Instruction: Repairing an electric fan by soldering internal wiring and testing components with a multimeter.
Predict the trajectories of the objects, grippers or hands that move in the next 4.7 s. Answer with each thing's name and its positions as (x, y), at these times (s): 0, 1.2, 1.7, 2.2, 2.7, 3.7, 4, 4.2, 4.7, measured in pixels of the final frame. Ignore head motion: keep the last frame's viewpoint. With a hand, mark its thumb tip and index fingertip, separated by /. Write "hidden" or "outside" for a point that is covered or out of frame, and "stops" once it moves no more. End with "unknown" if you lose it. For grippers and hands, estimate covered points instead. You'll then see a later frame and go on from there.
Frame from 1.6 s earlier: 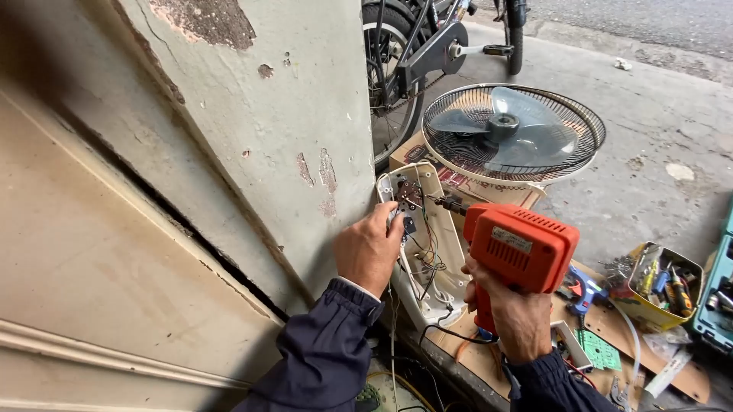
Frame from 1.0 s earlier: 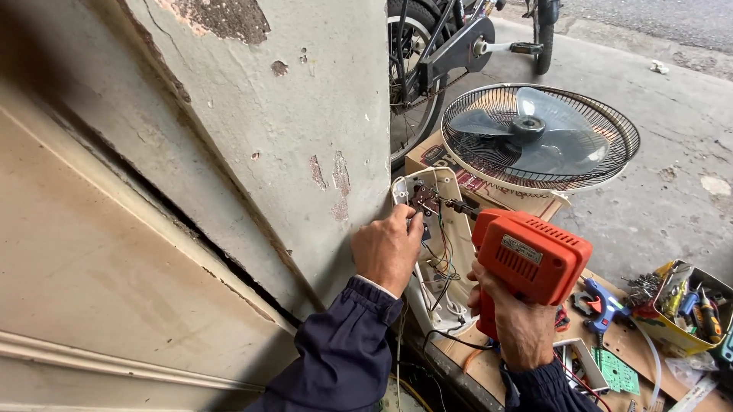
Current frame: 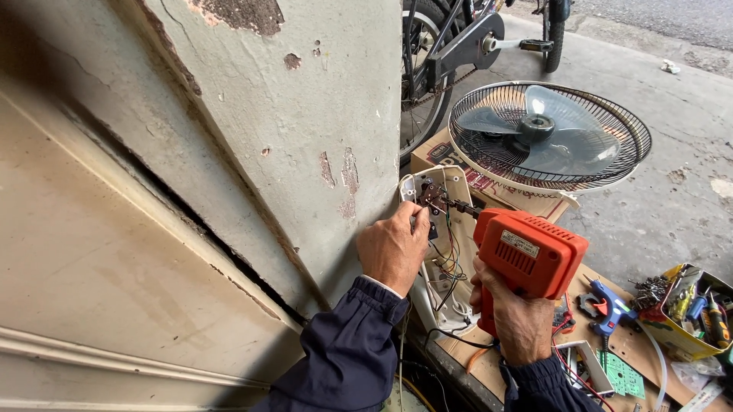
right hand: (480, 263)/(482, 258) (478, 260)/(480, 257) (479, 259)/(481, 255) (478, 259)/(480, 255) (479, 259)/(481, 255) (479, 260)/(481, 255) (479, 259)/(482, 254) (481, 258)/(483, 249) (492, 256)/(496, 250)

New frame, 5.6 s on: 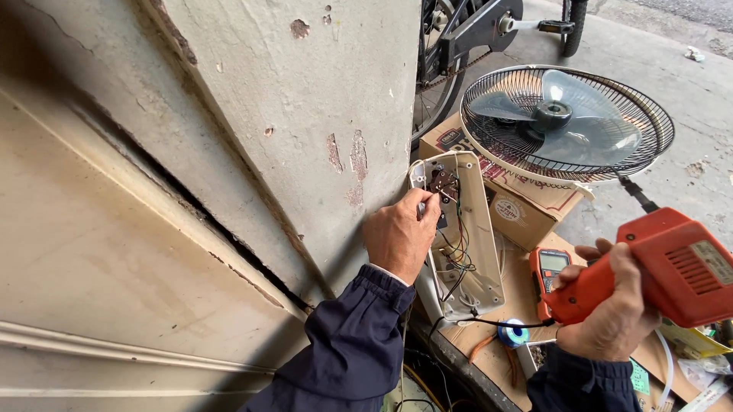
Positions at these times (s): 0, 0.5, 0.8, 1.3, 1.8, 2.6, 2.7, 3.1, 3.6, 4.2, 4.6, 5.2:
orange soldering gun: (662, 265) (666, 278) (662, 279) (659, 288) (614, 302) (609, 304) (609, 306) (609, 304) (608, 304) (609, 304) (608, 305) (635, 304)
left hand: (432, 194)/(430, 207) (431, 194)/(428, 207) (430, 194)/(428, 207) (429, 194)/(428, 206) (432, 194)/(429, 205) (442, 198)/(437, 205) (442, 197)/(437, 205) (443, 196)/(437, 204) (443, 196)/(436, 204) (441, 196)/(436, 203) (441, 196)/(436, 205) (435, 230)/(445, 213)
right hand: (616, 245)/(609, 245) (637, 258)/(612, 258) (631, 259)/(608, 258) (634, 265)/(608, 266) (618, 277)/(587, 274) (609, 282)/(582, 278) (609, 283)/(583, 279) (606, 283)/(578, 280) (607, 283)/(580, 279) (608, 284)/(581, 280) (606, 283)/(581, 280) (619, 282)/(599, 278)

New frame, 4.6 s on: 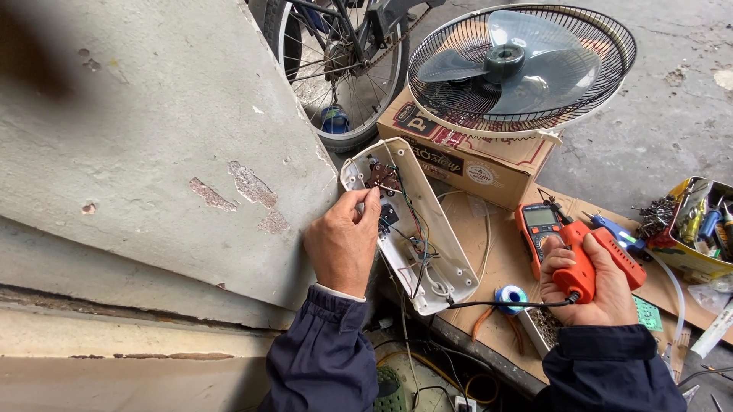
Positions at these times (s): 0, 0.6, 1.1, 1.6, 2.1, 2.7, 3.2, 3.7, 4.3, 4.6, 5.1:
orange soldering gun: (589, 257) (611, 254) (639, 249) (623, 253) (596, 266) (614, 365) (589, 350) (613, 367) (583, 354) (586, 354) (619, 362)
thin white wire: (380, 188) (384, 191) (387, 189) (393, 192) (370, 207) (366, 207) (367, 207) (362, 210) stops
left hand: (375, 192)/(374, 202) (378, 229)/(382, 210) (378, 216)/(365, 215) (387, 213)/(378, 214) (375, 213)/(368, 214) (372, 211)/(367, 210) (375, 213)/(370, 210) (371, 209)/(364, 213) stops
right hand: (582, 235)/(557, 236) (590, 234)/(571, 233) (588, 246)/(579, 246) (562, 255)/(547, 254) (536, 278)/(529, 261) (563, 354)/(569, 347) (543, 344)/(545, 360) (565, 361)/(569, 368) (544, 355)/(542, 372) (546, 356)/(542, 376) (571, 347)/(566, 355)

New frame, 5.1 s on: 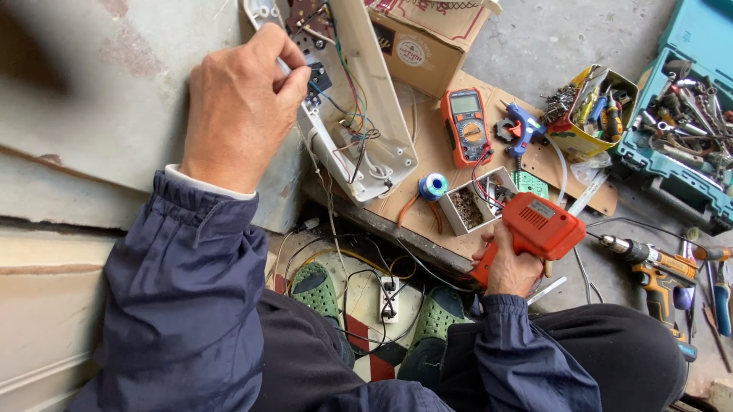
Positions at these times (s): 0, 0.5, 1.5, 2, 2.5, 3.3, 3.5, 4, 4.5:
orange soldering gun: (537, 228) (538, 220) (532, 214) (533, 216) (555, 196) (455, 123) (455, 124) (449, 125) (446, 127)
thin white wire: (284, 68) (283, 67) (283, 68) (283, 69) (288, 68) (301, 68) (302, 64) stops
right hand: (499, 221)/(493, 229) (503, 214)/(496, 227) (496, 210)/(497, 214) (499, 209)/(499, 214) (511, 191)/(515, 185) (399, 149)/(401, 137) (402, 151)/(403, 132) (399, 151)/(400, 133) (395, 152)/(394, 135)

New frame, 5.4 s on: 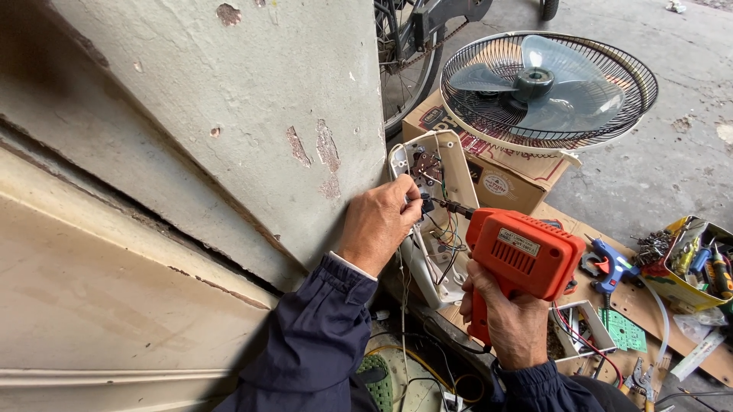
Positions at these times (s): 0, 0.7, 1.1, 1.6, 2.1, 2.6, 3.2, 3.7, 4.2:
orange soldering gun: (519, 254) (520, 254) (519, 255) (519, 255) (517, 256) (517, 256) (518, 256) (520, 256) (579, 264)
right hand: (474, 267)/(474, 260) (475, 269)/(476, 259) (473, 267)/(474, 259) (474, 268)/(476, 260) (472, 268)/(475, 259) (470, 268)/(476, 255) (472, 268)/(476, 256) (472, 268)/(474, 255) (516, 259)/(518, 246)

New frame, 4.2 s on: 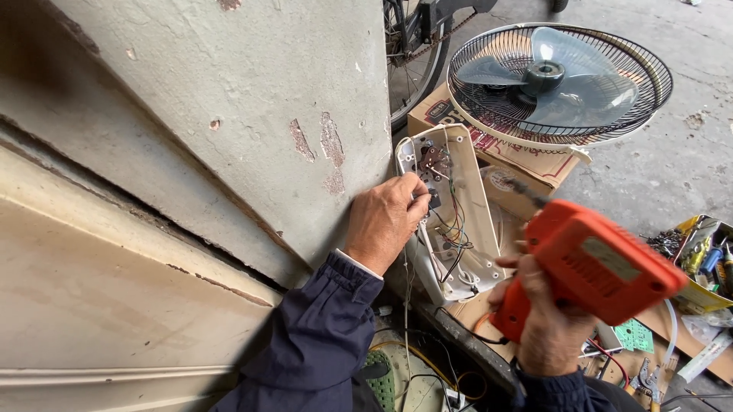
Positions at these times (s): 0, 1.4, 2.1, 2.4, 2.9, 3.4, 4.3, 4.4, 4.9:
orange soldering gun: (591, 265) (676, 317) (674, 315) (674, 315) (672, 314) (672, 314) (670, 316) (669, 316) (653, 318)
right hand: (525, 260)/(527, 245) (677, 290)/(649, 285) (673, 287)/(653, 286) (671, 286)/(650, 285) (668, 285)/(649, 284) (666, 284)/(644, 281) (665, 286)/(641, 282) (665, 286)/(642, 282) (643, 290)/(636, 291)

